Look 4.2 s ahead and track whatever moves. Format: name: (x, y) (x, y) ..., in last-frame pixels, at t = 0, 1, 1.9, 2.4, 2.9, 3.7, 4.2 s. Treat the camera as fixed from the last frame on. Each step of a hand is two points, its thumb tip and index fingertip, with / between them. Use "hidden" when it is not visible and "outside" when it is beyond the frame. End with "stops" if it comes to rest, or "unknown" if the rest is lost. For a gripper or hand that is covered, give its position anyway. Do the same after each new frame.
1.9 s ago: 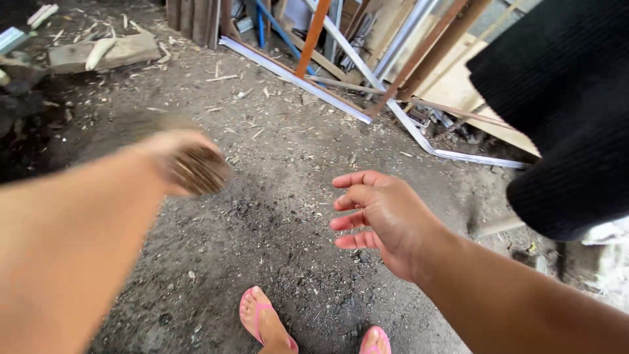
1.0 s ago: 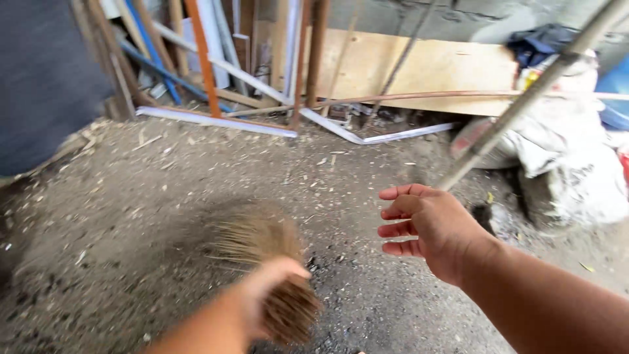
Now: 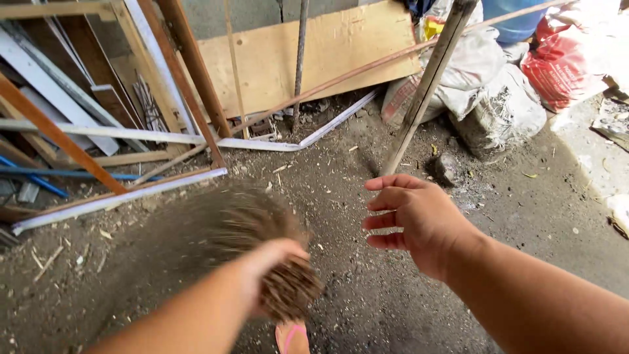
brown stick broom with black band: (265, 251) (365, 142) (475, 230) (509, 288) outside outside (550, 126)
left hand: (289, 247)/(295, 255) (371, 127)/(367, 150) (476, 204)/(430, 201) (469, 225)/(445, 179) (516, 234)/(492, 187) (537, 182)/(524, 144) (505, 69)/(495, 21)
right hand: (373, 195)/(366, 192) (540, 178)/(531, 164) (489, 218)/(469, 227) (542, 280)/(488, 262) outside outside (557, 110)/(555, 121)

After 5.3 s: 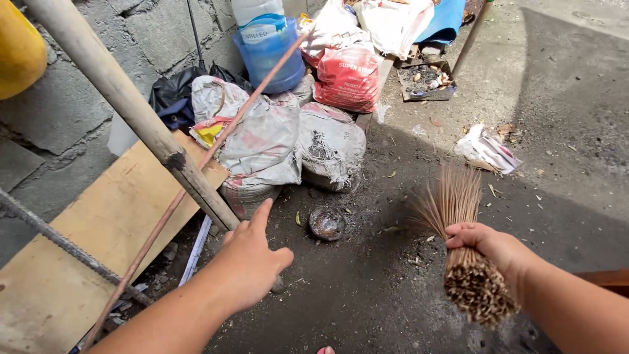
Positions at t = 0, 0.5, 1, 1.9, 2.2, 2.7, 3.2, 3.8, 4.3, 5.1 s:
brown stick broom with black band: (462, 241) (435, 216) (330, 194) (519, 164) (567, 188) outside (507, 146) (544, 150) outside outside
left hand: (286, 257)/(260, 200) (268, 234)/(240, 182) (221, 225)/(184, 176) (373, 188)/(343, 146) (474, 140)/(447, 96) (499, 146)/(501, 108) (465, 123)/(478, 92) (515, 107)/(523, 72) (617, 105)/(619, 66) outside
right hand: (451, 246)/(446, 237) (421, 204)/(416, 205) (339, 170)/(331, 189) (528, 154)/(511, 152) (593, 162)/(549, 174) outside (533, 148)/(500, 152) (563, 143)/(546, 151) outside outside

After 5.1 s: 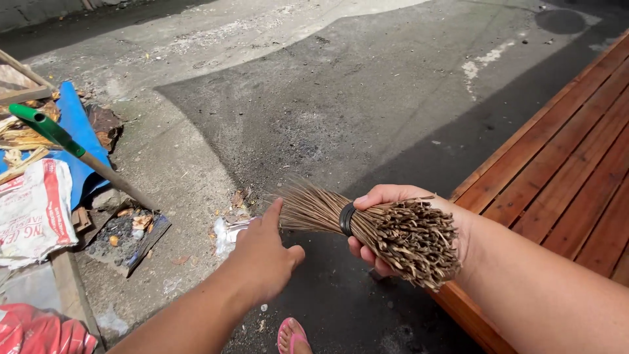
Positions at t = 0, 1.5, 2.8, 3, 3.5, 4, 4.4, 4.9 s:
brown stick broom with black band: (349, 219) (332, 112) (275, 177) (268, 153) (289, 110) (283, 103) stops
left hand: (300, 255)/(270, 200) (261, 151)/(246, 120) (215, 164)/(197, 136) (218, 153)/(198, 127) (228, 145)/(211, 118) (230, 142)/(214, 116) stops
right hand: (360, 204)/(355, 229) (339, 92)/(333, 117) (282, 160)/(277, 182) (275, 138)/(276, 160) (297, 92)/(296, 117) (290, 82)/(289, 112) stops

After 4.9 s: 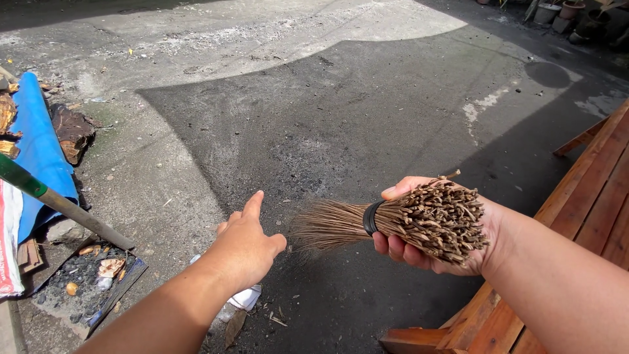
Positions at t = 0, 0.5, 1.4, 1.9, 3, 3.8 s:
brown stick broom with black band: (374, 218) (373, 215) (382, 207) (409, 148) (328, 69) (174, 36)
left hand: (281, 243)/(255, 195) (279, 242)/(254, 194) (306, 229)/(282, 176) (325, 187)/(302, 143) (247, 140)/(207, 120) unknown
right hand: (389, 193)/(378, 230) (388, 189)/(376, 224) (392, 178)/(384, 214) (415, 124)/(411, 150) (319, 55)/(317, 60) (170, 21)/(165, 24)

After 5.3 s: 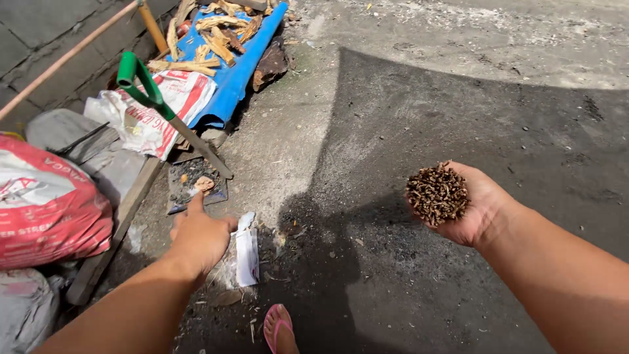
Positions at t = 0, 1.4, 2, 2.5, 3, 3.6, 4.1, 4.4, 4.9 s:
brown stick broom with black band: (432, 195) (188, 270) (29, 282) outside outside outside outside outside (100, 251)
left hand: (232, 223)/(193, 194) (47, 311)/outside outside outside outside outside outside outside (29, 270)/(41, 262)
right hand: (432, 171)/(419, 177) (207, 245)/(183, 253) (47, 243)/(14, 259) outside outside outside outside outside (97, 226)/(108, 235)

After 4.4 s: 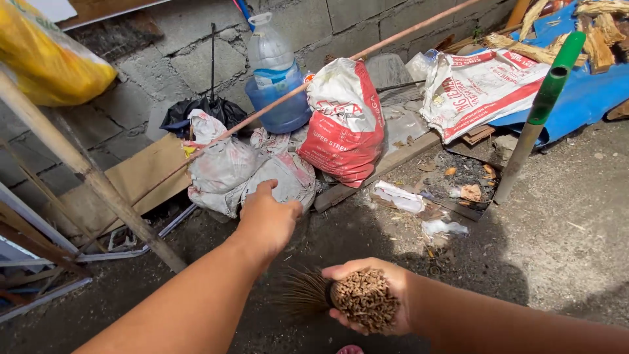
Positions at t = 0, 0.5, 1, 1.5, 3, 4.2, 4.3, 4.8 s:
brown stick broom with black band: (336, 294) (595, 351) outside outside hidden hidden hidden hidden
left hand: (294, 211)/(266, 180) (382, 212)/(384, 207) (449, 297)/(442, 306) outside unknown
right hand: (331, 268)/(325, 275) outside/(602, 331) outside/(497, 351) outside unknown

